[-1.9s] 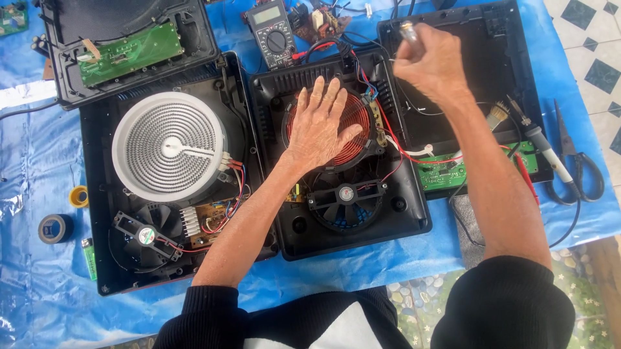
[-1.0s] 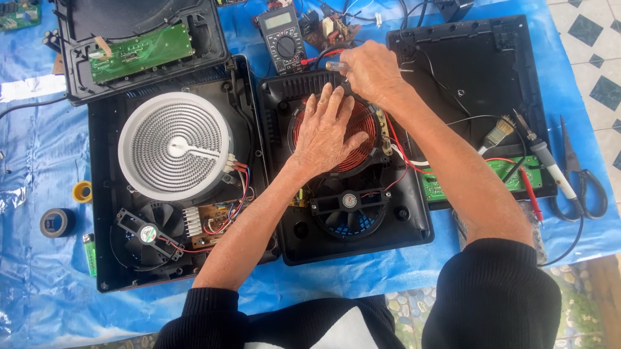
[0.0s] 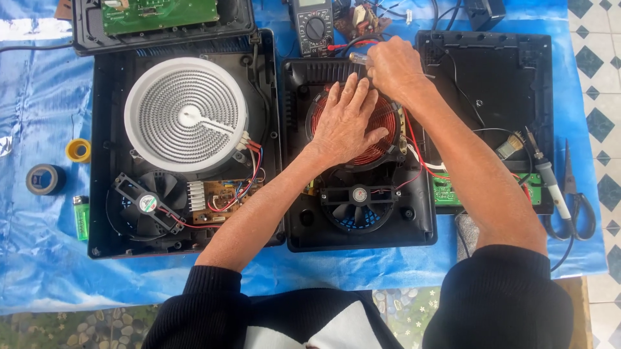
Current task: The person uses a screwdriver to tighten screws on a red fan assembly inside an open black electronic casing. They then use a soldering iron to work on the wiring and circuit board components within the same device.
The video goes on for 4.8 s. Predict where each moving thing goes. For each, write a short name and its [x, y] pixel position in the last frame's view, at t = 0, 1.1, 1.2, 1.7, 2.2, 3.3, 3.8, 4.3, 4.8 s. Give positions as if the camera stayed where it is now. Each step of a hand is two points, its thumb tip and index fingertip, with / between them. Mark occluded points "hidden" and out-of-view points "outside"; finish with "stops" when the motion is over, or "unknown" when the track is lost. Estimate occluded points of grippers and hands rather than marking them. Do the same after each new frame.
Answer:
clear-handled screwdriver: [388, 67] [401, 66] [402, 66] [398, 68] [394, 68] [392, 72] [393, 73] [398, 71] [393, 70]
right hand: [374, 71]/[374, 67] [374, 63]/[386, 59] [379, 60]/[381, 61] [375, 70]/[379, 66] [372, 69]/[384, 72] stops

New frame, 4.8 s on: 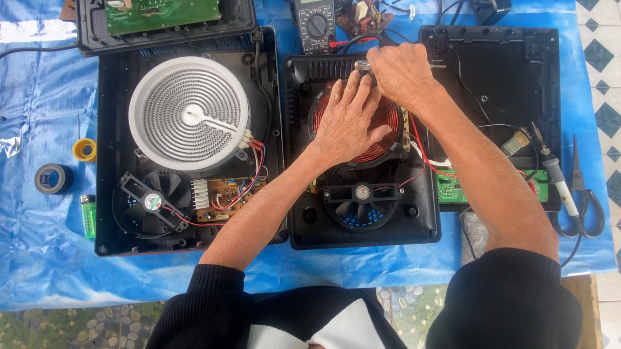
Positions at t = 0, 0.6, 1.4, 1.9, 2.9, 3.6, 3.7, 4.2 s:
clear-handled screwdriver: [396, 66] [399, 69] [398, 37] [399, 38] [399, 40] [389, 37] stops
right hand: [380, 76]/[386, 68] [373, 65]/[389, 62] [382, 30]/[392, 24] [384, 33]/[394, 25] [389, 40]/[399, 23] [388, 30]/[387, 28] [388, 30]/[387, 27] [388, 16]/[383, 7]

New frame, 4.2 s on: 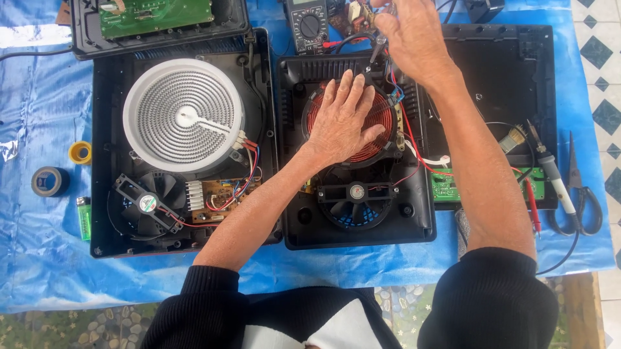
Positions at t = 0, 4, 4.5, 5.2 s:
clear-handled screwdriver: [383, 32] [383, 33] [377, 34] [370, 32]
right hand: [382, 15]/[377, 6] [387, 7]/[390, 7] [370, 9]/[373, 11] [377, 25]/[367, 17]

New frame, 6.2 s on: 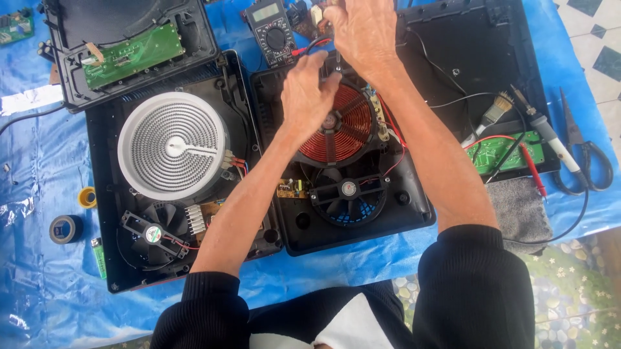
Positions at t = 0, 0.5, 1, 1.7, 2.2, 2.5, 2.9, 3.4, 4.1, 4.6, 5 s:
clear-handled screwdriver: [336, 29] [340, 29] [339, 34] [346, 35] [357, 38] [352, 35] [347, 35] [353, 36] [359, 33] stops
left hand: [335, 79]/[327, 53] [337, 47]/[338, 44] [351, 53]/[345, 50] [346, 52]/[348, 53] [357, 52]/[360, 47] [351, 53]/[355, 58] [352, 49]/[353, 49] [351, 53]/[353, 51] [355, 52]/[356, 48] [360, 54]/[358, 54] [358, 54]/[359, 55]
right hand: [333, 11]/[337, 10] [330, 20]/[340, 18] [325, 34]/[329, 25] [337, 26]/[345, 25] [351, 31]/[344, 24] [344, 32]/[354, 24] [339, 31]/[337, 18] [346, 22]/[361, 21] [347, 26]/[352, 26] [353, 32]/[348, 20] [354, 25]/[353, 24]

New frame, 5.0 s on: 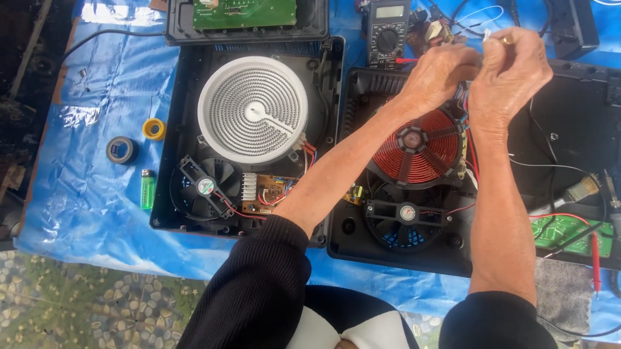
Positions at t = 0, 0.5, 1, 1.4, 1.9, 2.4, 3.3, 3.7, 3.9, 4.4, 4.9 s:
clear-handled screwdriver: [493, 55] [482, 55] [473, 52] [487, 58] [509, 65] [501, 69] [464, 60] [532, 102] [578, 131] [456, 194] [447, 191]
left hand: [474, 73]/[475, 74] [474, 76]/[469, 74] [466, 73]/[469, 69] [476, 80]/[474, 79] [483, 82]/[485, 78] [466, 87]/[484, 76] [438, 89]/[442, 90] [393, 160]/[405, 134] [366, 187]/[384, 139] [353, 166]/[366, 140] [349, 158]/[367, 148]
right hand: [492, 42]/[492, 41] [469, 51]/[474, 40] [468, 44]/[469, 38] [471, 55]/[486, 47] [497, 52]/[508, 54] [486, 67]/[497, 52] [466, 36]/[474, 32] unknown

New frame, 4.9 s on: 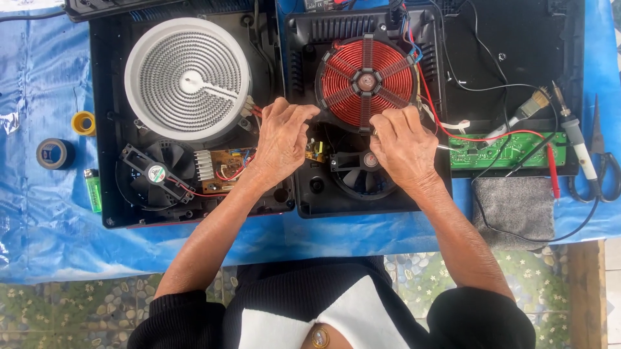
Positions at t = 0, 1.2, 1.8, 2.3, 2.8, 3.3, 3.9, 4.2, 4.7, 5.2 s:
clear-handled screwdriver: [408, 141] [417, 142] [492, 91] [485, 85] [469, 121] [451, 114] [452, 108] [455, 106] [455, 107] [511, 80]
left hand: [303, 123]/[319, 109] [319, 127]/[324, 118] [312, 128]/[324, 116] stops
right hand: [378, 128]/[376, 118] [387, 125]/[388, 119] [459, 80]/[457, 72] [454, 73]/[454, 70] [423, 114]/[429, 106] [411, 118]/[418, 116] [412, 119]/[423, 116] [410, 117]/[423, 113] [415, 118]/[425, 113] [476, 68]/[477, 64]

